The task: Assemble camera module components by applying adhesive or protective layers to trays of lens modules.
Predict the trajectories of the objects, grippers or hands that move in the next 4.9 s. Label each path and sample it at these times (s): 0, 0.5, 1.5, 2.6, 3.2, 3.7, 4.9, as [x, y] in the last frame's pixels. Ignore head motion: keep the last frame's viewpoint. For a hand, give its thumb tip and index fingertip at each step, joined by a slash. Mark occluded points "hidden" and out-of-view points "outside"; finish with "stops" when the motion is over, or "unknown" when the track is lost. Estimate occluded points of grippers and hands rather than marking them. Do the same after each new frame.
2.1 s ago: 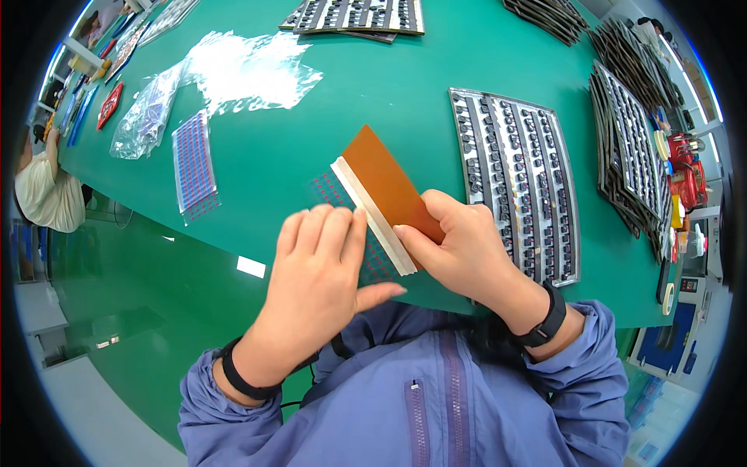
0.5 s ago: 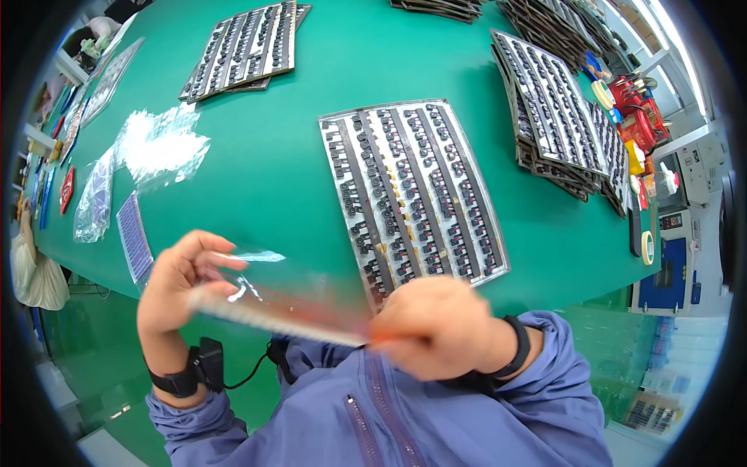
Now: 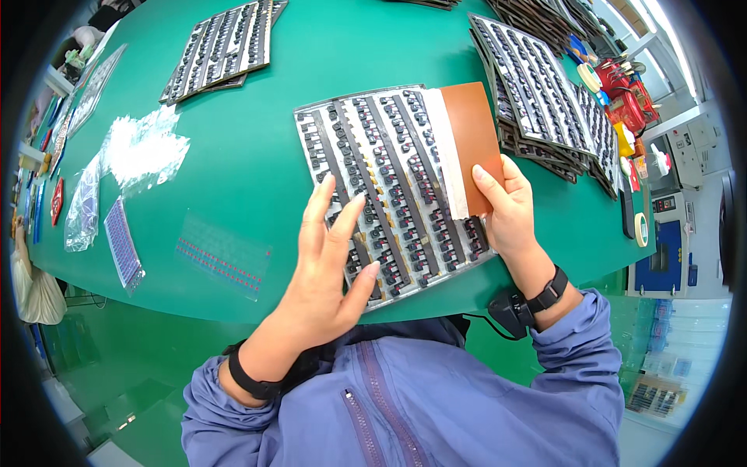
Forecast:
orange card with white taped edge: [465, 149] [449, 200] [386, 209] [387, 202] [390, 195] [374, 183] [381, 185]
metal tray of black lens modules: [394, 190] [394, 237] stops
left hand: [363, 266]/[357, 198] [357, 302]/[366, 277] [369, 323]/[386, 303] [361, 296]/[373, 270] [357, 280]/[370, 256] [348, 258]/[350, 239] [356, 269]/[365, 237]
right hand: [476, 167]/[468, 152] [461, 249]/[459, 219] [401, 258]/[419, 247] [402, 246]/[417, 236] [401, 237]/[406, 226] [396, 220]/[398, 208] [400, 226]/[408, 215]

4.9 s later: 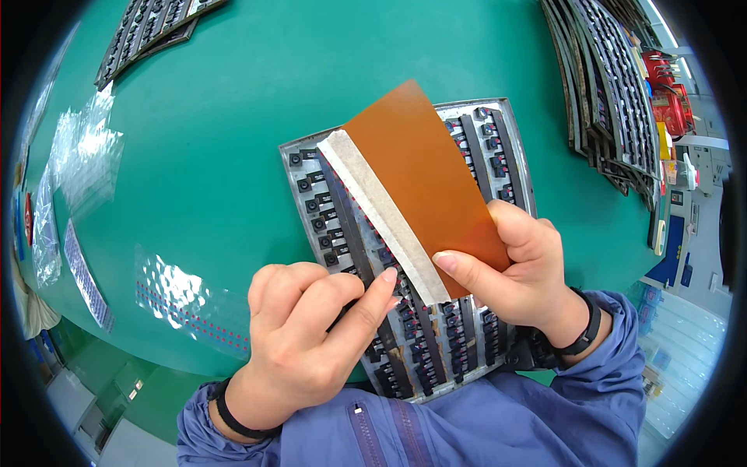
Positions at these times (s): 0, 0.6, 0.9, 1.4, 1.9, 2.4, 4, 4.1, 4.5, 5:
orange card with white taped edge: [412, 193] [414, 184] [420, 180] [421, 178] [466, 112] [404, 157] [410, 139] [409, 139] [430, 129] [520, 109]
left hand: [371, 308]/[388, 279] [368, 292]/[378, 253] [367, 292]/[377, 254] [358, 282]/[371, 236] [311, 346]/[326, 287] [324, 267]/[363, 224] [335, 228]/[355, 173] [334, 225]/[353, 170] [334, 215]/[351, 156] [396, 409]/[397, 382]
right hand: [438, 262]/[449, 244] [438, 248]/[454, 240] [442, 239]/[449, 226] [443, 234]/[442, 217] [509, 186]/[482, 130] [439, 209]/[442, 194] [434, 186]/[440, 184] [434, 186]/[440, 184] [457, 162]/[443, 153] [556, 177]/[530, 119]

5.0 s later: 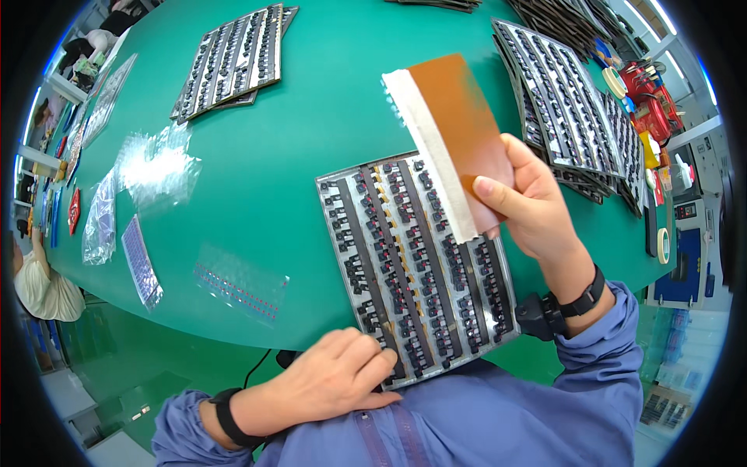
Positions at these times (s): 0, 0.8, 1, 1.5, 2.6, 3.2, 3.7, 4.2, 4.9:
orange card with white taped edge: [451, 144] [444, 315] [437, 321] [436, 326] [444, 314] [443, 308] [442, 298] [487, 278] [303, 266]
clear film sheet with red and blue tabs: [242, 284] [242, 284] [242, 284] [242, 284] [242, 284] [242, 284] [242, 284] [242, 284] [274, 297]
metal tray of black lens modules: [418, 263] [435, 226] [426, 222] stops
left hand: [392, 389]/[390, 353] [389, 352]/[393, 339] [385, 354]/[396, 348] [387, 357]/[402, 344] [379, 340]/[392, 324] [379, 328]/[387, 311] [376, 313]/[388, 294] [367, 309]/[377, 279] [286, 311]/[243, 265]
right hand: [477, 178]/[463, 149] [465, 344]/[470, 332] [459, 350]/[470, 343] [459, 353]/[469, 345] [462, 344]/[468, 334] [460, 338]/[471, 333] [459, 330]/[471, 327] [503, 309]/[492, 283] [323, 302]/[339, 284]

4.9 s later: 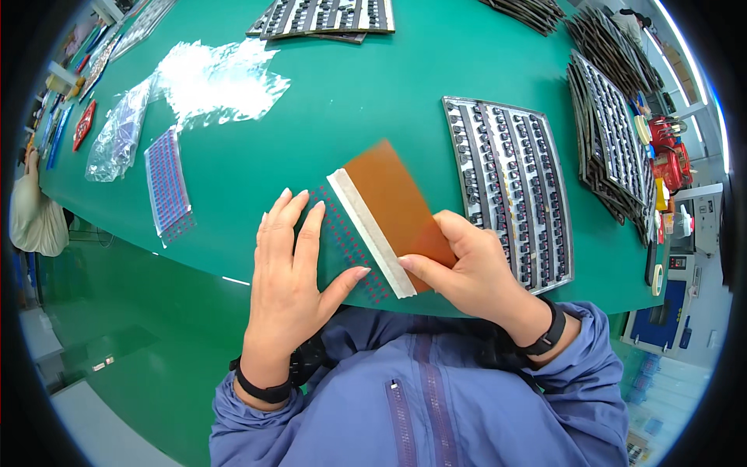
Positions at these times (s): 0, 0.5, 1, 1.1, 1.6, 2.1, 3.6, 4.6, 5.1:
orange card with white taped edge: [390, 217] [378, 218] [381, 217] [380, 217] [377, 217] [372, 214] [530, 215] [474, 211] [479, 207]
clear film sheet with red and blue tabs: [344, 248] [347, 201] stops
left hand: [350, 266]/[319, 204] [345, 264]/[322, 208] [348, 264]/[323, 209] [347, 261]/[322, 205] [348, 253]/[332, 203] [381, 346]/[383, 302] [439, 285]/[456, 220] [448, 318]/[463, 300] [447, 313]/[463, 295]
right hand: [407, 258]/[425, 242] [395, 256]/[412, 240] [396, 255]/[415, 240] [396, 254]/[416, 239] [392, 254]/[421, 244] [391, 247]/[421, 240] [535, 244]/[533, 225] [484, 261]/[496, 241] [485, 259]/[498, 242]

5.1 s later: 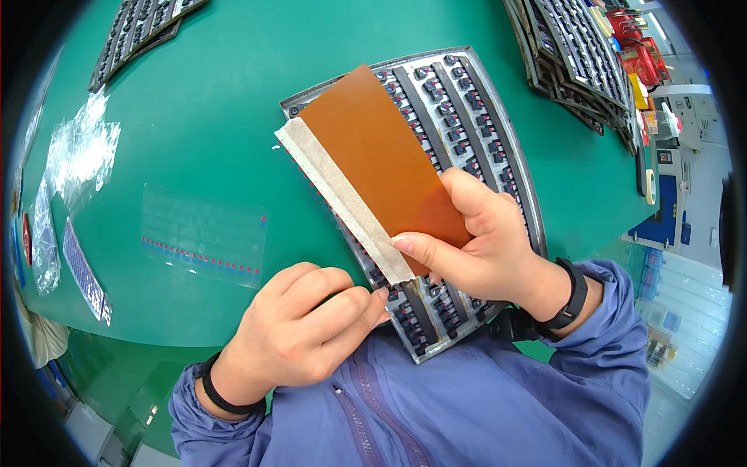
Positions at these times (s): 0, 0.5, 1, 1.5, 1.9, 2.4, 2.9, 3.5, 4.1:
orange card with white taped edge: [371, 172] [393, 156] [359, 154] [359, 149] [359, 150] [365, 143] [396, 131] [373, 140] [372, 161]
left hand: [371, 316]/[379, 297] [364, 306]/[373, 285] [361, 293]/[371, 270] [358, 284]/[361, 261] [348, 271]/[350, 242] [348, 264]/[350, 233] [355, 259]/[361, 226] [377, 276]/[386, 248] [359, 259]/[366, 239]
right hand: [396, 244]/[414, 213] [412, 216]/[410, 175] [390, 220]/[397, 182] [388, 219]/[408, 186] [385, 215]/[407, 189] [388, 203]/[413, 186] [416, 182]/[406, 150] [400, 190]/[396, 163] [405, 214]/[418, 194]

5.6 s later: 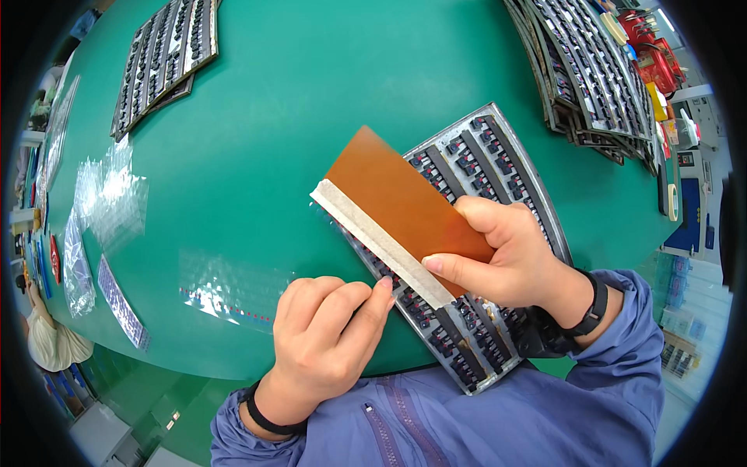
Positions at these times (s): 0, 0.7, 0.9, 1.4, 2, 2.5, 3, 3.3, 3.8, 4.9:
orange card with white taped edge: [397, 216] [395, 209] [395, 209] [393, 203] [389, 193] [386, 189] [382, 187] [395, 180] [462, 154] [654, 249]
metal tray of black lens modules: [453, 246] [453, 246] [453, 246] [453, 246] [453, 246] [453, 246] [453, 246] [453, 246] [453, 246] [524, 10]
left hand: [374, 301]/[382, 286] [375, 299]/[382, 281] [369, 290]/[379, 268] [367, 281]/[368, 256] [360, 267]/[358, 239] [358, 262]/[348, 229] [348, 251]/[342, 219] [350, 249]/[345, 215] [436, 374]/[432, 358] outside/[483, 18]
right hand: [430, 260]/[444, 245] [424, 260]/[442, 246] [420, 259]/[440, 243] [417, 250]/[432, 237] [412, 234]/[415, 221] [403, 228]/[405, 218] [399, 224]/[396, 207] [409, 212]/[399, 196] [487, 191]/[464, 171] [643, 276]/[649, 251]

